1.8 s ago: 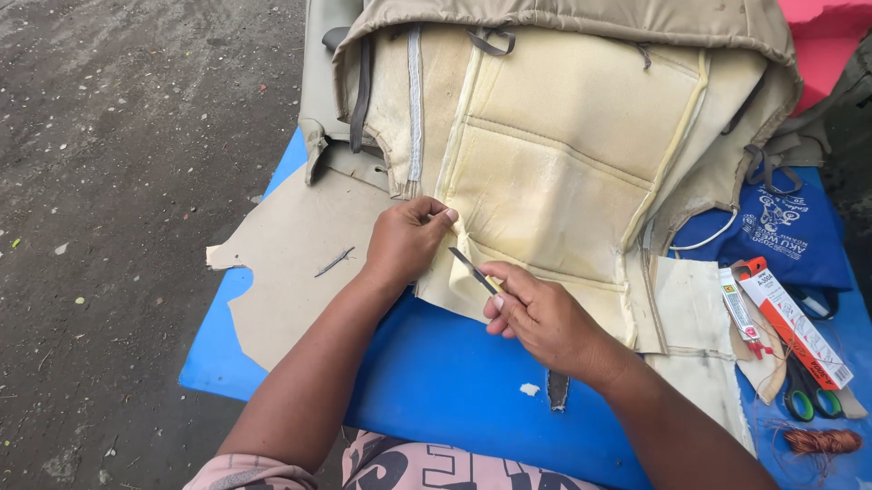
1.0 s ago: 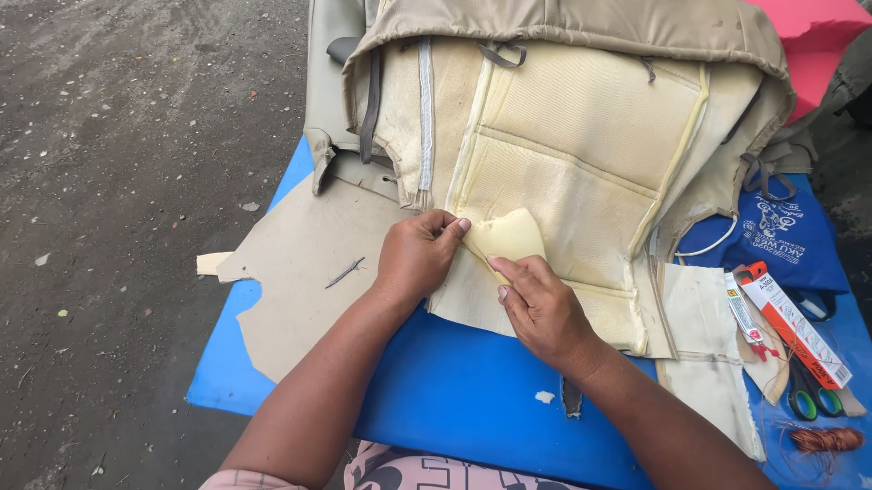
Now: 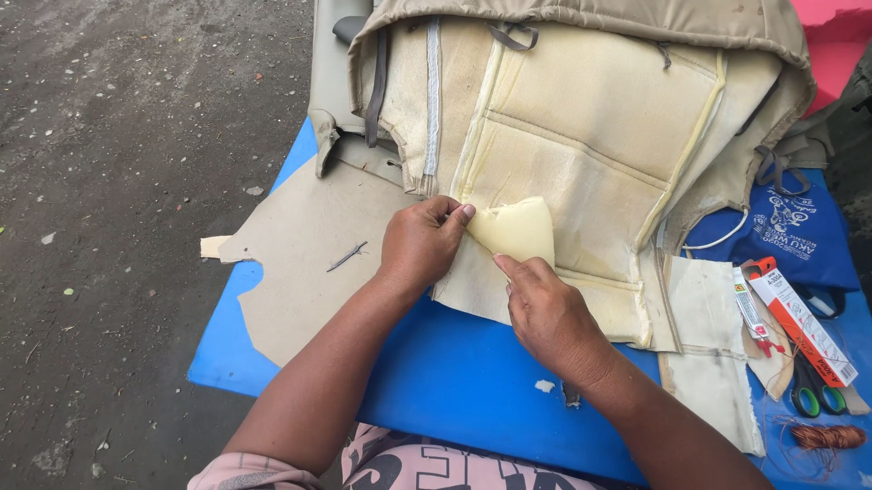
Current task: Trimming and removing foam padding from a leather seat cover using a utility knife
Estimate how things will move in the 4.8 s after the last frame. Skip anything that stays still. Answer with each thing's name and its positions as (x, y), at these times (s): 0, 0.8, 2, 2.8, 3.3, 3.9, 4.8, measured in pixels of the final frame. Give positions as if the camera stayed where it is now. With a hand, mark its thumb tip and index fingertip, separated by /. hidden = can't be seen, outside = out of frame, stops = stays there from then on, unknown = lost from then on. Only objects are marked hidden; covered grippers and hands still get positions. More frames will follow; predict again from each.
yellow and black utility knife: (507, 274) (517, 278) (522, 223) (500, 267) stops
pale yellow foam padding: (516, 230) (513, 226) (492, 236) (518, 236) stops
left hand: (465, 206)/(463, 218) (463, 209)/(462, 219) (466, 232)/(472, 220) stops
right hand: (519, 284)/(500, 255) (524, 288)/(509, 259) (503, 231)/(514, 194) (518, 280)/(504, 259) (519, 283)/(501, 263) (520, 282)/(503, 265) (529, 290)/(510, 272)

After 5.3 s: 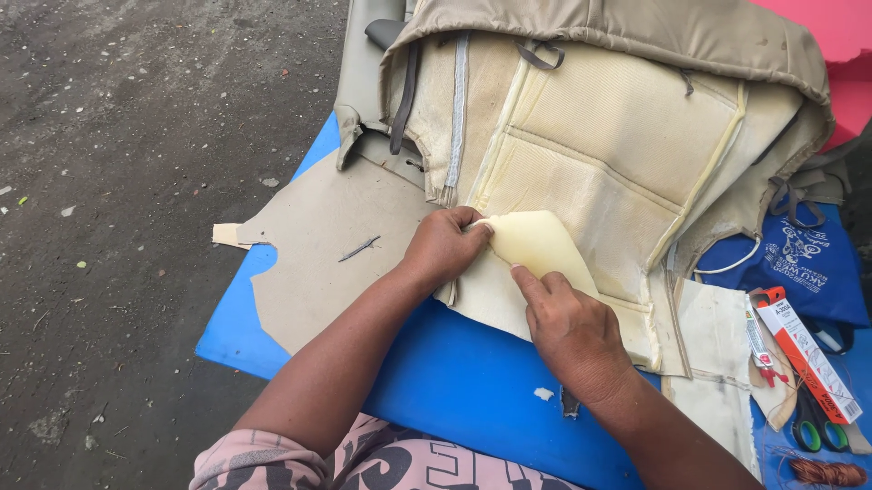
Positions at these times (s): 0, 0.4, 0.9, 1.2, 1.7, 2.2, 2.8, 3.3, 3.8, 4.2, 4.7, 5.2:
yellow and black utility knife: (515, 271) (514, 270) (513, 271) (552, 283) (545, 223) (547, 223) (548, 221) (543, 223) (576, 233) (574, 247) (537, 275) (587, 306)
pale yellow foam padding: (538, 242) (539, 243) (538, 243) (529, 240) (505, 221) (507, 215) (499, 215) (494, 219) (521, 226) (530, 245) (540, 237) (538, 237)
left hand: (484, 228)/(486, 231) (485, 229)/(486, 232) (485, 230)/(487, 233) (485, 231)/(487, 234) (477, 243)/(492, 215) (485, 215)/(490, 218) (486, 229)/(495, 190) (503, 236)/(491, 214) (500, 232)/(496, 227) (507, 253)/(497, 246) (512, 246)/(505, 244) (509, 247)/(499, 248)
right hand: (538, 291)/(522, 273) (539, 292)/(524, 275) (534, 292)/(518, 273) (536, 292)/(541, 252) (520, 229)/(523, 224) (517, 224)/(522, 220) (511, 231)/(520, 212) (503, 232)/(513, 205) (552, 261)/(553, 233) (572, 258)/(571, 222) (560, 289)/(540, 272) (548, 290)/(530, 274)

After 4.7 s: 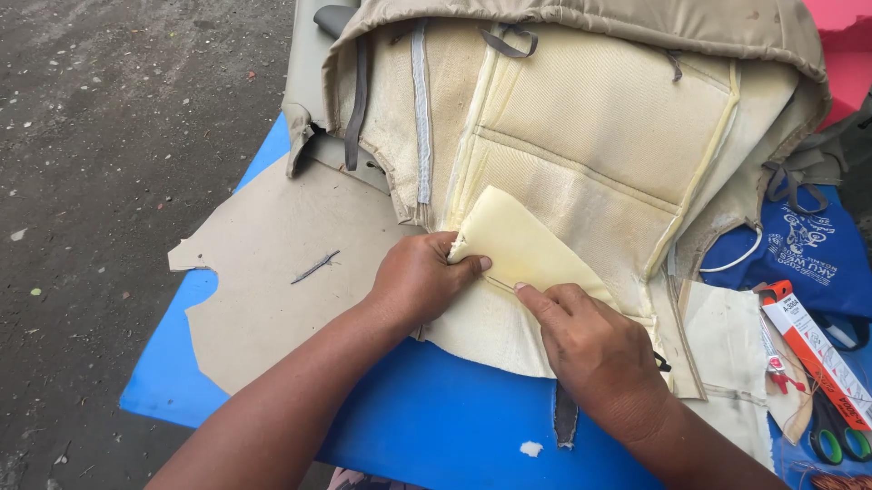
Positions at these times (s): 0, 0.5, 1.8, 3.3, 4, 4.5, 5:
yellow and black utility knife: (518, 291) (577, 325) (587, 332) stops
left hand: (488, 260)/(480, 256) (485, 261)/(474, 261) (485, 255)/(469, 264) (483, 265)/(455, 267) stops
right hand: (545, 306)/(521, 288) (531, 308)/(510, 291) (553, 326)/(525, 298) (535, 306)/(537, 308) (536, 303)/(539, 316) (541, 308)/(544, 322) (539, 309)/(547, 319)

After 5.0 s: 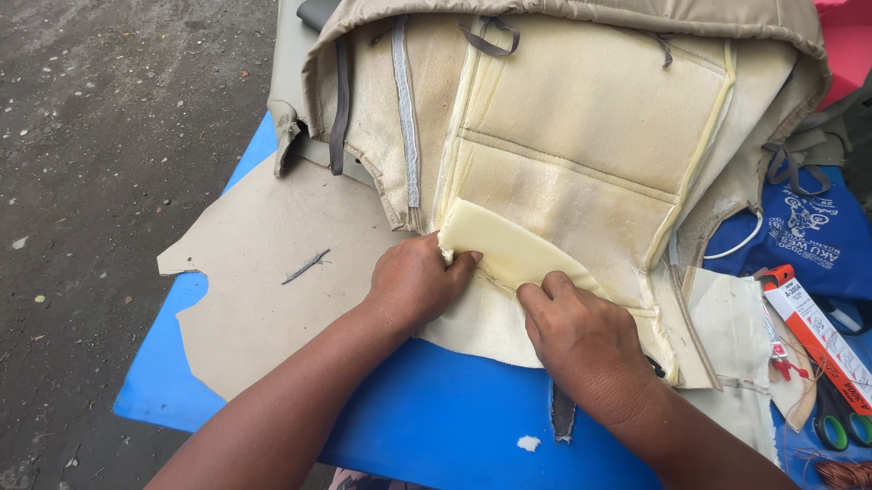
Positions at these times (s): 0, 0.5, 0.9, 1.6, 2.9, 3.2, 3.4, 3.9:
yellow and black utility knife: (583, 327) (593, 330) (530, 261) (551, 261) (571, 255) (577, 267) (534, 309) (542, 299)
pale yellow foam padding: (507, 248) (509, 249) (488, 235) (496, 241) (530, 269) (540, 280) (539, 274) (537, 269)
left hand: (474, 253)/(446, 263) (473, 254)/(449, 262) (478, 264)/(458, 269) (471, 249)/(462, 259) (513, 287)/(508, 258) (506, 276)/(503, 263) (506, 273)/(505, 259) (508, 270)/(506, 248)
right hand: (533, 303)/(541, 312) (543, 310)/(546, 315) (507, 277)/(530, 246) (516, 277)/(533, 258) (550, 277)/(558, 260) (578, 280)/(565, 262) (542, 314)/(525, 297) (559, 309)/(540, 289)

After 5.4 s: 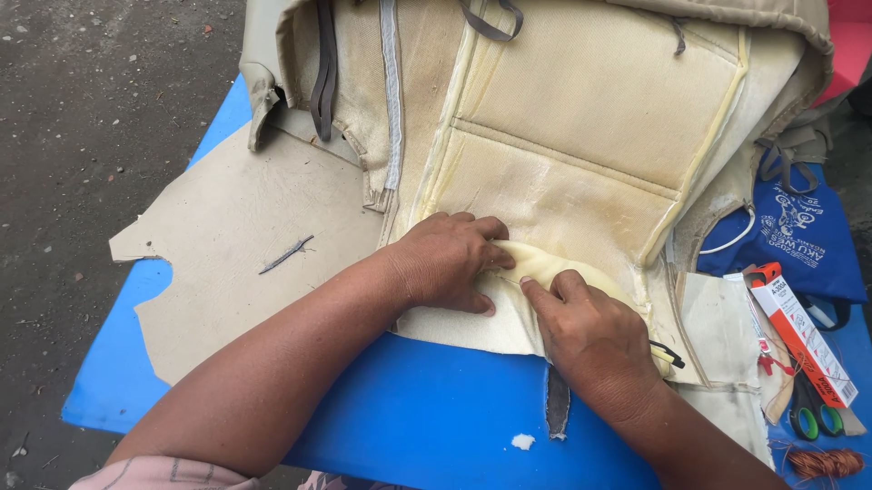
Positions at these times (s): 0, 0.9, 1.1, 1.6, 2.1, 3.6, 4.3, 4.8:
yellow and black utility knife: (599, 321) (597, 319) (609, 325) (599, 319) (598, 319) (621, 324) stops
left hand: (487, 317)/(512, 264) (486, 307)/(510, 267) (488, 314)/(512, 261) (488, 315)/(512, 263) (489, 316)/(513, 263) (511, 275)/(515, 240) (510, 264)/(488, 254) (509, 259)/(495, 249)
right hand: (544, 296)/(526, 281) (538, 297)/(526, 288) (554, 302)/(539, 293) (539, 295)/(527, 284) (537, 295)/(524, 282) (565, 317)/(547, 299) (552, 293)/(536, 286) (552, 292)/(541, 287)

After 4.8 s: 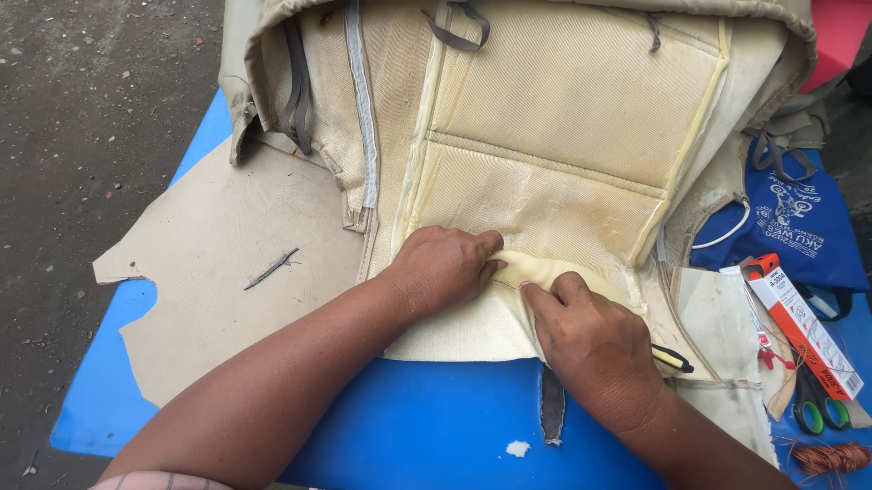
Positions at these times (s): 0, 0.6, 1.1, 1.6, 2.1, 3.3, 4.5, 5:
yellow and black utility knife: (606, 328) (612, 330) (618, 327) (617, 330) (620, 331) (640, 339) (642, 325) (642, 333)
left hand: (499, 263)/(485, 253) (506, 302)/(491, 269) (494, 264)/(490, 254) (510, 288)/(522, 261) (508, 277)/(489, 276) (508, 274)/(488, 267) (505, 276)/(494, 272) (506, 274)/(493, 263)
right hand: (542, 296)/(530, 291) (562, 315)/(546, 297) (570, 305)/(548, 286) (569, 311)/(553, 294) (560, 310)/(543, 295) (545, 296)/(561, 319) (574, 297)/(560, 292) (572, 305)/(559, 298)

